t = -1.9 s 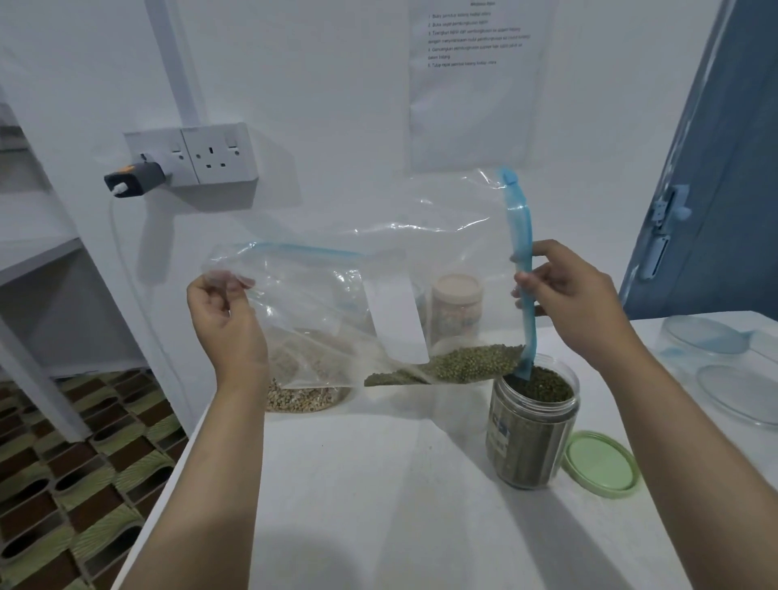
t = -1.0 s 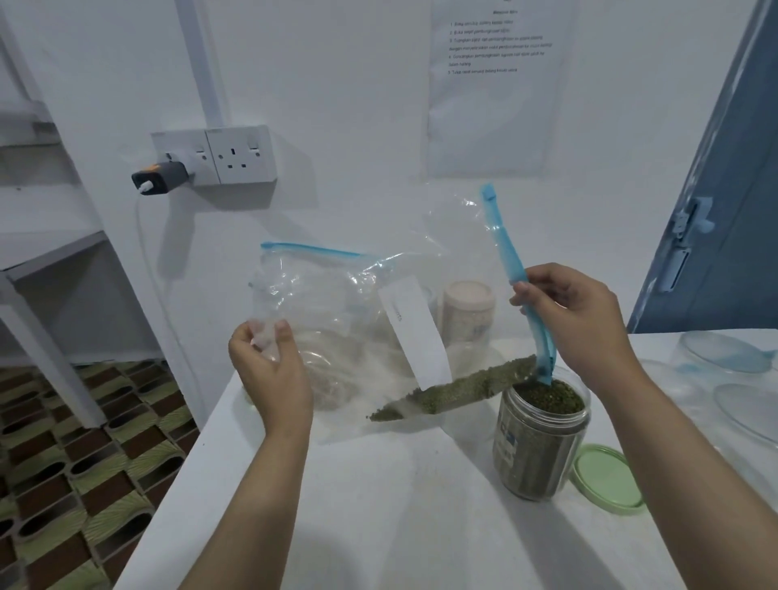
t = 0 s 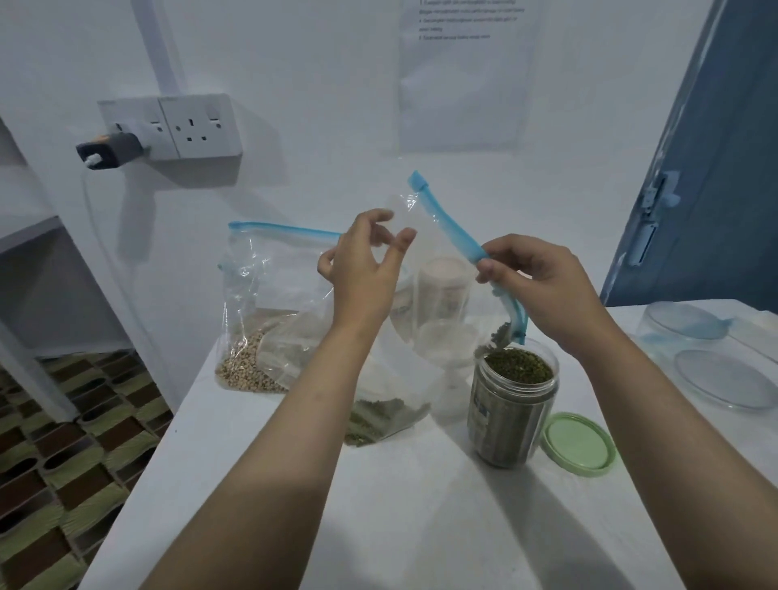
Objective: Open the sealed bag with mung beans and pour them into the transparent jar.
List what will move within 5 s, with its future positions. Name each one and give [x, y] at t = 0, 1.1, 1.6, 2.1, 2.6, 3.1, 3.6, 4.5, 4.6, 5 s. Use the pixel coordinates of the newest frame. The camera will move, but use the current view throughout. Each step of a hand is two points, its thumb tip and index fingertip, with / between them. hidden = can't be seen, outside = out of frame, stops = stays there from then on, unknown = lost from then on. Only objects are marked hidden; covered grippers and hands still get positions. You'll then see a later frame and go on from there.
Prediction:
clear zip bag for mung beans: [395, 335] [394, 328] [390, 327] [323, 334] [296, 346] [313, 365] [299, 368] stops
tall ribbed jar of mung beans: [511, 410] [511, 410] [511, 410] [511, 410] [511, 410] [511, 410] [511, 410] [537, 405] [540, 405] [530, 414]
green jar lid: [577, 443] [577, 443] [577, 443] [577, 443] [577, 443] [577, 443] [577, 443] [593, 401] [642, 373] [542, 362]
left hand: [408, 226]/[393, 215] [359, 218]/[352, 226] [331, 215]/[326, 223] [198, 250]/[198, 263] [206, 255]/[204, 269] [238, 284]/[228, 285] [333, 327]/[337, 325] [554, 396]/[492, 351] [555, 396]/[495, 349] [536, 419]/[494, 362]
right hand: [479, 263]/[473, 260] [512, 298]/[506, 288] [527, 300]/[531, 282] [445, 191]/[450, 179] [382, 216]/[370, 208] [376, 250]/[367, 250] [414, 291]/[401, 290] [570, 430]/[562, 365] [595, 397]/[606, 330] [546, 394]/[527, 360]

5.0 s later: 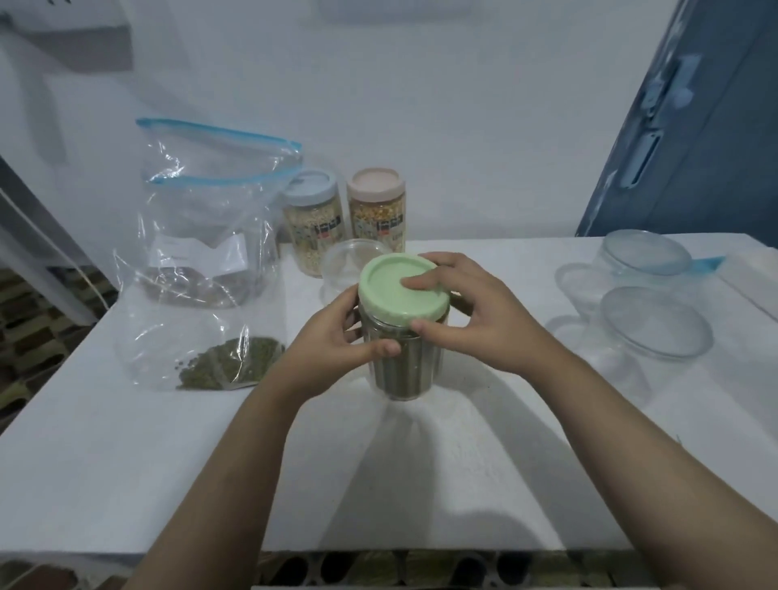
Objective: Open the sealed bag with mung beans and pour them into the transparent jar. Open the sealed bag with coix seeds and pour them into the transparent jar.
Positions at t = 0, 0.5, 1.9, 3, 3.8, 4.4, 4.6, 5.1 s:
tall ribbed jar of mung beans: [404, 344] [405, 347] [408, 345] [415, 348] [444, 240] [449, 235] stops
green jar lid: [404, 287] [400, 285] [407, 292] [416, 291] [452, 191] stops
short clear plastic jar: [350, 277] [350, 277] [350, 277] [350, 277] [357, 288] [375, 351] stops
clear round lid: [355, 259] [355, 259] [355, 259] [355, 259] [357, 258] [377, 326] [371, 328] [368, 327]
left hand: [400, 349]/[386, 286] [399, 346]/[393, 288] [401, 348]/[388, 274] [412, 341]/[401, 276] [373, 288]/[362, 260] [387, 396]/[361, 321] [378, 400]/[363, 327] [376, 398]/[363, 324]
right hand: [410, 323]/[404, 285] [381, 322]/[382, 283] [453, 254]/[430, 262] [402, 329]/[430, 305] [434, 207]/[461, 196] [350, 372]/[382, 320] [371, 376]/[378, 321] [358, 374]/[381, 273]

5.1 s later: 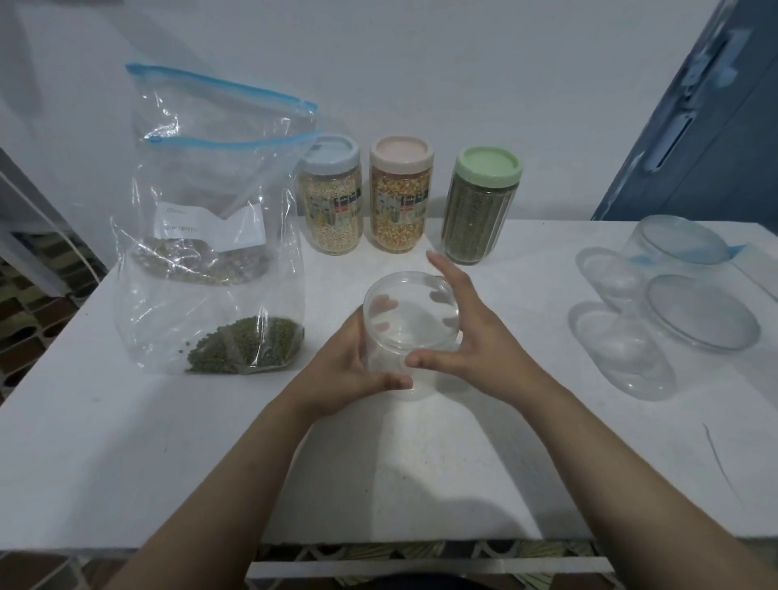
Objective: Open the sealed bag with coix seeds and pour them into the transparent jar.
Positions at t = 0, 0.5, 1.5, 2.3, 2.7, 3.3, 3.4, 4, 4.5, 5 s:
clear zip bag for mung beans: [214, 255] [214, 255] [214, 255] [198, 248] [135, 182] [183, 189] [193, 189] [217, 200] [239, 204] [237, 141]
clear round lid: [412, 311] [414, 307] [484, 351] stops
left hand: [409, 385]/[391, 306] [410, 385]/[393, 307] [330, 292]/[316, 268] [104, 182]/[121, 181] [47, 102]/[68, 102] [108, 274]/[111, 239] [113, 274]/[113, 246] [67, 185]/[59, 182] [108, 182]/[110, 176] [26, 45]/[39, 52]
right hand: [401, 362]/[427, 254] [398, 358]/[409, 293] [454, 243]/[440, 247] [246, 161]/[269, 134] [194, 126]/[249, 32] [147, 43]/[165, 82] [156, 46]/[183, 89] [317, 119]/[332, 148] [349, 112]/[332, 105] [420, 107]/[396, 102]

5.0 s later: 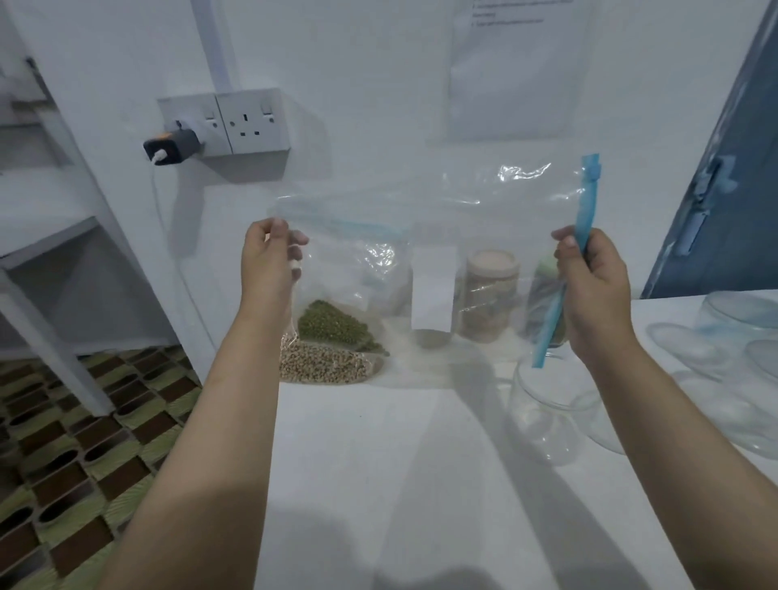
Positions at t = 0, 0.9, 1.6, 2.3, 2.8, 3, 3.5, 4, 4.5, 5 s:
clear zip bag for mung beans: [428, 270] [492, 252] [508, 245] [512, 248] [502, 248] [505, 243] [517, 237] [532, 230] [531, 218] [540, 207]
left hand: [277, 221]/[285, 224] [344, 140]/[347, 142] [363, 112]/[366, 114] [366, 103]/[362, 124] [377, 199]/[365, 168] [361, 202]/[373, 171] [394, 195]/[385, 157] [392, 203]/[393, 192] [396, 184]/[382, 176] [403, 172]/[386, 165]
right hand: [568, 238]/[553, 237] [621, 274]/[613, 269] [623, 281]/[621, 275] [620, 286]/[616, 280] [616, 290]/[612, 281] [621, 290]/[618, 281] [628, 289]/[625, 280] [637, 303]/[633, 295] [655, 300]/[644, 292] [651, 304]/[641, 295]

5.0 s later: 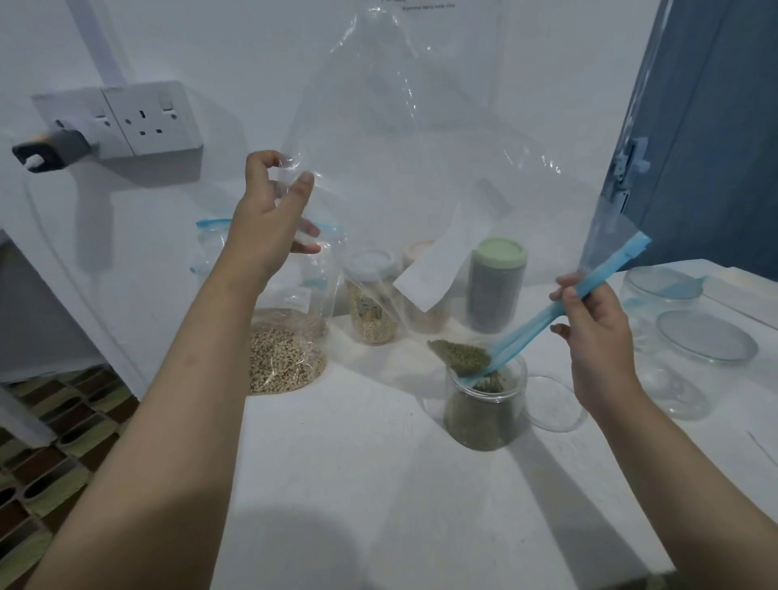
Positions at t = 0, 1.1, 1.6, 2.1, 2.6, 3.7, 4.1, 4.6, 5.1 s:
clear zip bag for mung beans: [444, 201] [442, 199] [444, 199] [446, 207] [478, 213] [479, 217] [483, 213] [445, 284] [295, 292]
left hand: [307, 169]/[290, 163] [305, 158]/[296, 156] [312, 156]/[304, 156] [371, 257]/[388, 258] [475, 265]/[460, 260] [456, 324]/[447, 331] [442, 321]/[429, 292] [345, 341]/[355, 290] [135, 292]/[162, 325]
right hand: [565, 288]/[555, 280] [567, 292]/[558, 287] [563, 293]/[552, 291] [549, 304]/[538, 304] [566, 311]/[556, 311] [578, 303]/[564, 303] [586, 299]/[572, 297] [507, 253]/[552, 199] [417, 238]/[411, 245]

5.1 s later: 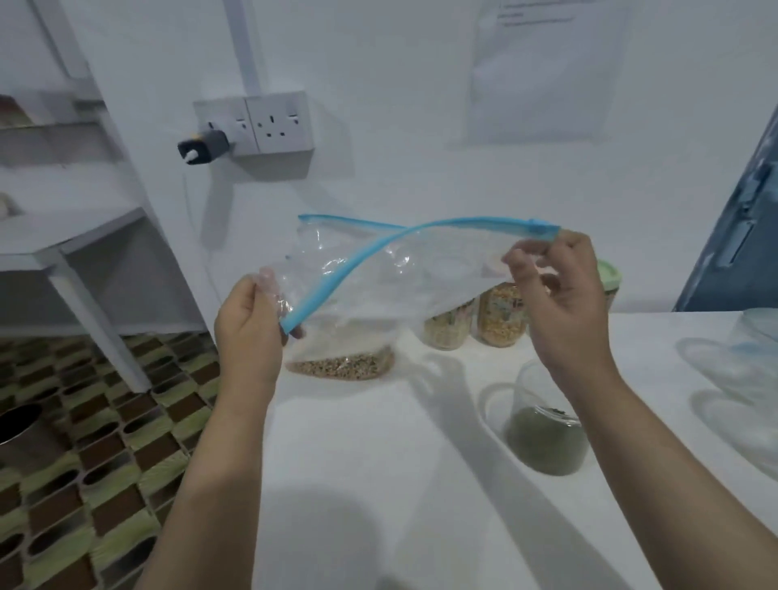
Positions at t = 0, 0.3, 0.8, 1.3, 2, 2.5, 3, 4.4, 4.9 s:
clear zip bag for mung beans: [395, 286] [376, 368] [766, 534] outside outside outside outside outside outside
left hand: [263, 269]/[281, 300] [269, 289]/[283, 317] [605, 382]/[622, 406] outside outside outside outside outside outside
right hand: [518, 248]/[512, 254] [541, 271]/[527, 299] outside outside outside outside outside outside outside

